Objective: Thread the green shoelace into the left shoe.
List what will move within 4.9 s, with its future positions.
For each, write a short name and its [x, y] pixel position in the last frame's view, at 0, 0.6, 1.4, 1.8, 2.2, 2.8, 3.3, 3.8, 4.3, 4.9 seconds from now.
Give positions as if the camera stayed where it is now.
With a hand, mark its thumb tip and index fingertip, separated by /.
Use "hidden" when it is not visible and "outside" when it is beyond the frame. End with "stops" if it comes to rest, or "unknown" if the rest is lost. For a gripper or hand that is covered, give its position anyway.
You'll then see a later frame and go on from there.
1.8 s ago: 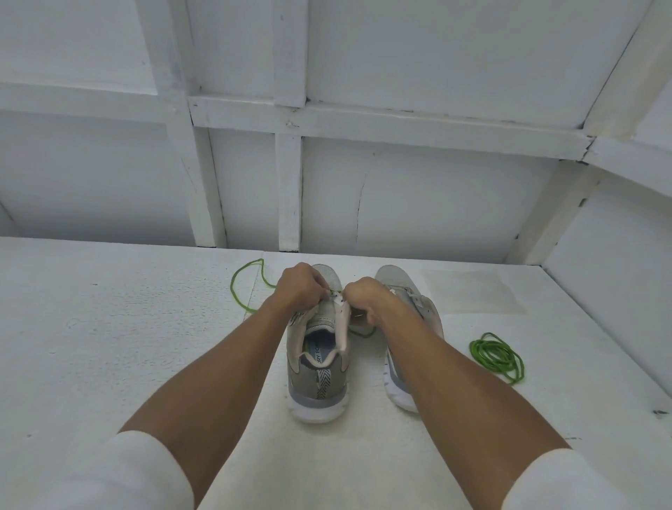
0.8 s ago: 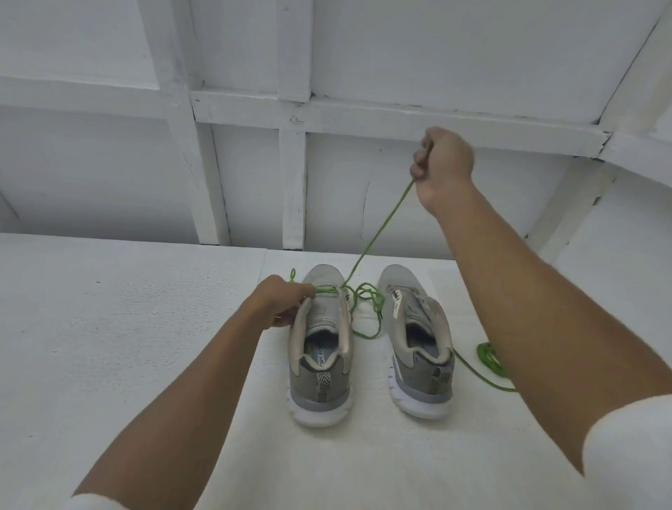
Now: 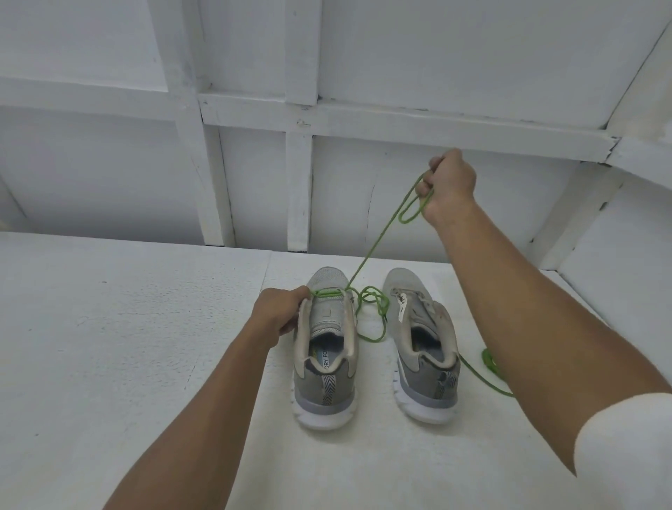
green shoelace: [364, 262] [375, 262] [369, 318] [359, 265] [366, 269] [352, 268] [378, 283] [384, 274] [363, 265] [347, 252]
left hand: [309, 295]/[301, 303] [317, 282]/[318, 287] [353, 279]/[350, 274] [357, 231]/[361, 217] [378, 238]/[384, 217] [371, 205]/[361, 192] [387, 238]/[395, 225] [383, 254]/[381, 231] [358, 205]/[359, 220] [354, 159]/[361, 178]
right hand: [442, 166]/[438, 162] [447, 152]/[453, 153] [372, 278]/[356, 287] [397, 245]/[396, 228] [390, 254]/[378, 246] [377, 273]/[380, 258] [409, 233]/[392, 230] [393, 181]/[383, 174] [375, 237]/[406, 214] [366, 248]/[364, 227]

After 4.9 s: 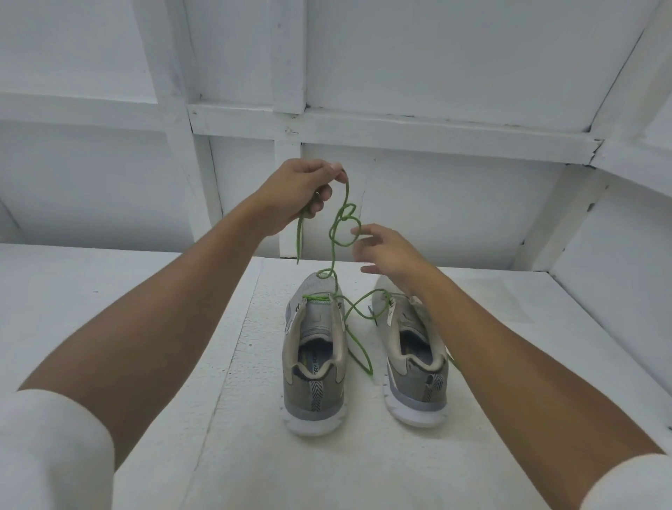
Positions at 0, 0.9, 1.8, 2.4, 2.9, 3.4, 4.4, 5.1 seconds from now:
green shoelace: [335, 258] [351, 271] [352, 275] [351, 275] [354, 275] [356, 270] [352, 254] [352, 261]
left hand: [338, 166]/[345, 184] [333, 209]/[326, 215] [360, 252]/[350, 252] [356, 253]/[353, 260] [345, 260]/[346, 270] [336, 246]/[342, 253] [334, 248]/[339, 248] [330, 259]/[333, 267]
right hand: [354, 253]/[352, 232] [370, 249]/[362, 247] [373, 252]/[365, 258] [365, 251]/[359, 244] [369, 257]/[369, 246] [384, 247]/[386, 252] [418, 213]/[393, 209] [450, 166]/[415, 150]

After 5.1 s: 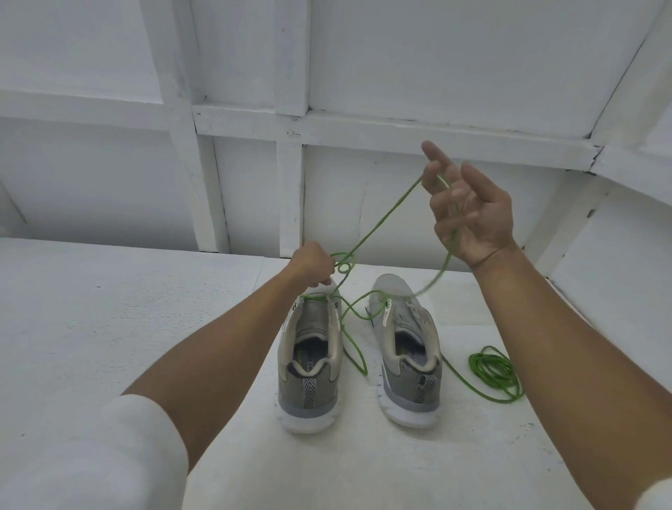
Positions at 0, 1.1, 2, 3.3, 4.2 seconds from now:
green shoelace: [349, 261] [367, 286] [355, 302] [309, 299] [309, 296]
left hand: [328, 259]/[330, 268] [266, 236]/[255, 249] [320, 226]/[309, 232] [291, 301]/[292, 303] [192, 218]/[185, 203]
right hand: [445, 169]/[411, 153] [394, 213]/[381, 208] [336, 248]/[333, 253] [315, 306]/[310, 303] [324, 314]/[340, 323]

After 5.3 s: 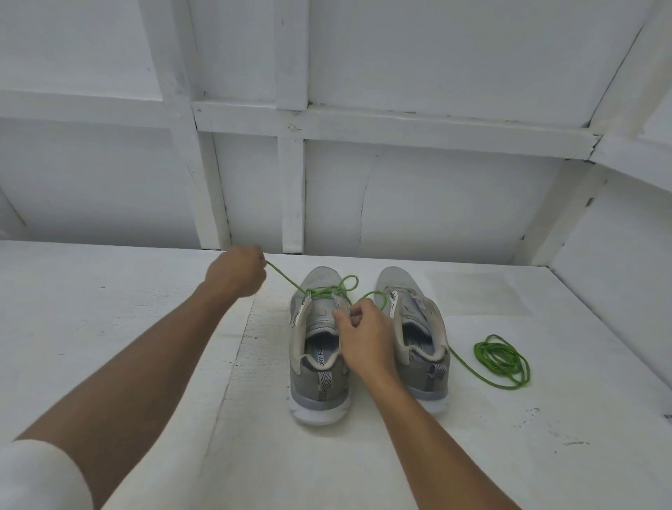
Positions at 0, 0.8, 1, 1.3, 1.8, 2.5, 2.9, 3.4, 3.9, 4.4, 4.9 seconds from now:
green shoelace: [317, 291] [297, 282] [297, 280] [294, 286] [316, 292] [256, 270] [256, 269] [256, 269] [342, 291] [340, 291] [332, 292]
left hand: [254, 260]/[255, 263] [220, 214]/[225, 224] [219, 215]/[224, 219] [235, 232]/[241, 247] [294, 269]/[297, 271] [329, 298]/[336, 296] [333, 299]/[338, 298] [338, 291]/[327, 282] [303, 297]/[306, 297] [296, 300]/[304, 317] [295, 300]/[304, 318]
right hand: [336, 306]/[347, 319] [346, 307]/[351, 317] [350, 306]/[354, 315] [345, 305]/[350, 313] [329, 296]/[339, 301] [352, 306]/[348, 300] [351, 304]/[345, 300] [351, 299]/[341, 298] [431, 195]/[434, 186] [366, 239]/[362, 244] [349, 286]/[348, 289]

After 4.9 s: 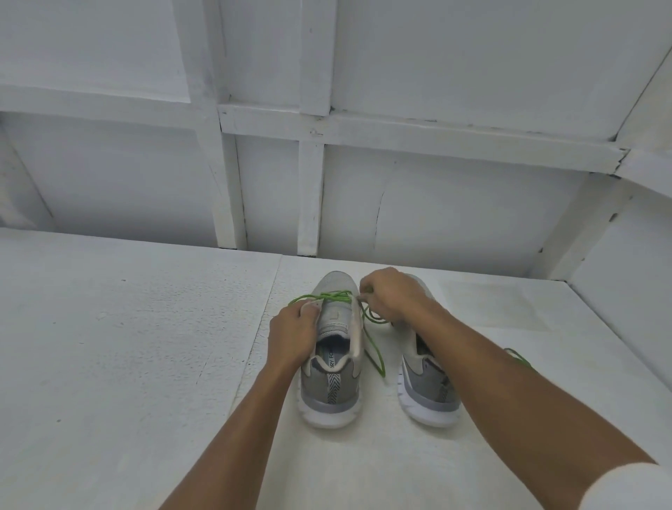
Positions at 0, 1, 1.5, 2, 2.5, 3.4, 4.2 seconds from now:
green shoelace: [346, 297] [377, 306] [376, 322] [372, 290] [403, 337] [368, 317] [323, 299]
left hand: [310, 303]/[318, 320] [361, 296]/[356, 291] [366, 277]/[365, 271] [390, 199]/[398, 185] [407, 328]/[420, 321] [331, 299]/[322, 308] [304, 311]/[316, 310]
right hand: [363, 291]/[363, 294] [383, 281]/[389, 284] [380, 303]/[375, 306] [377, 240]/[382, 244] [421, 225]/[417, 222] [343, 277]/[339, 281] [331, 300]/[325, 299]

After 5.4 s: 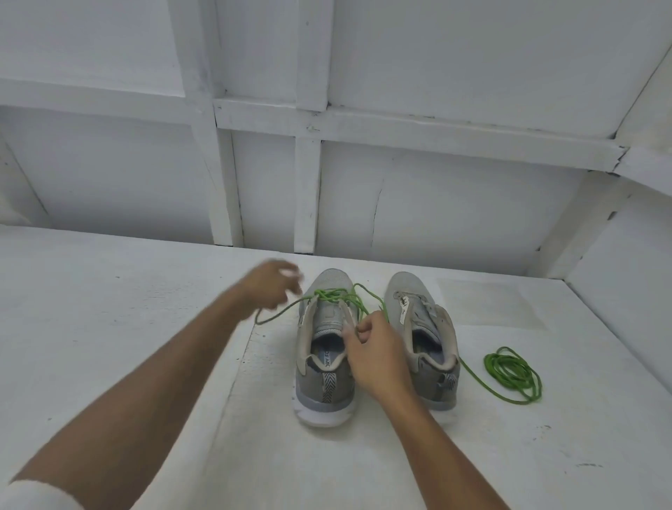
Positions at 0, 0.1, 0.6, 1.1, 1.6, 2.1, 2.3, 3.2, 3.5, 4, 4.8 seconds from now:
green shoelace: [334, 297] [334, 296] [333, 294] [320, 294] [319, 294] [328, 294] [331, 295] [350, 296] stops
left hand: [295, 275]/[302, 274] [311, 302]/[307, 313] [291, 282]/[294, 262] [263, 259]/[262, 269] [254, 248]/[251, 256] [315, 265]/[316, 269] [324, 270]/[332, 274] [340, 298]/[348, 298] [340, 296]/[348, 299] [346, 296]/[344, 293] [312, 294]/[315, 303]
right hand: [345, 322]/[357, 332] [344, 321]/[356, 331] [346, 322]/[357, 332] [347, 323]/[358, 333] [347, 322]/[357, 332] [332, 297]/[349, 310] [350, 297]/[352, 307] [360, 309]/[352, 304] [359, 309]/[351, 305] [362, 304]/[348, 305] [382, 237]/[372, 235]

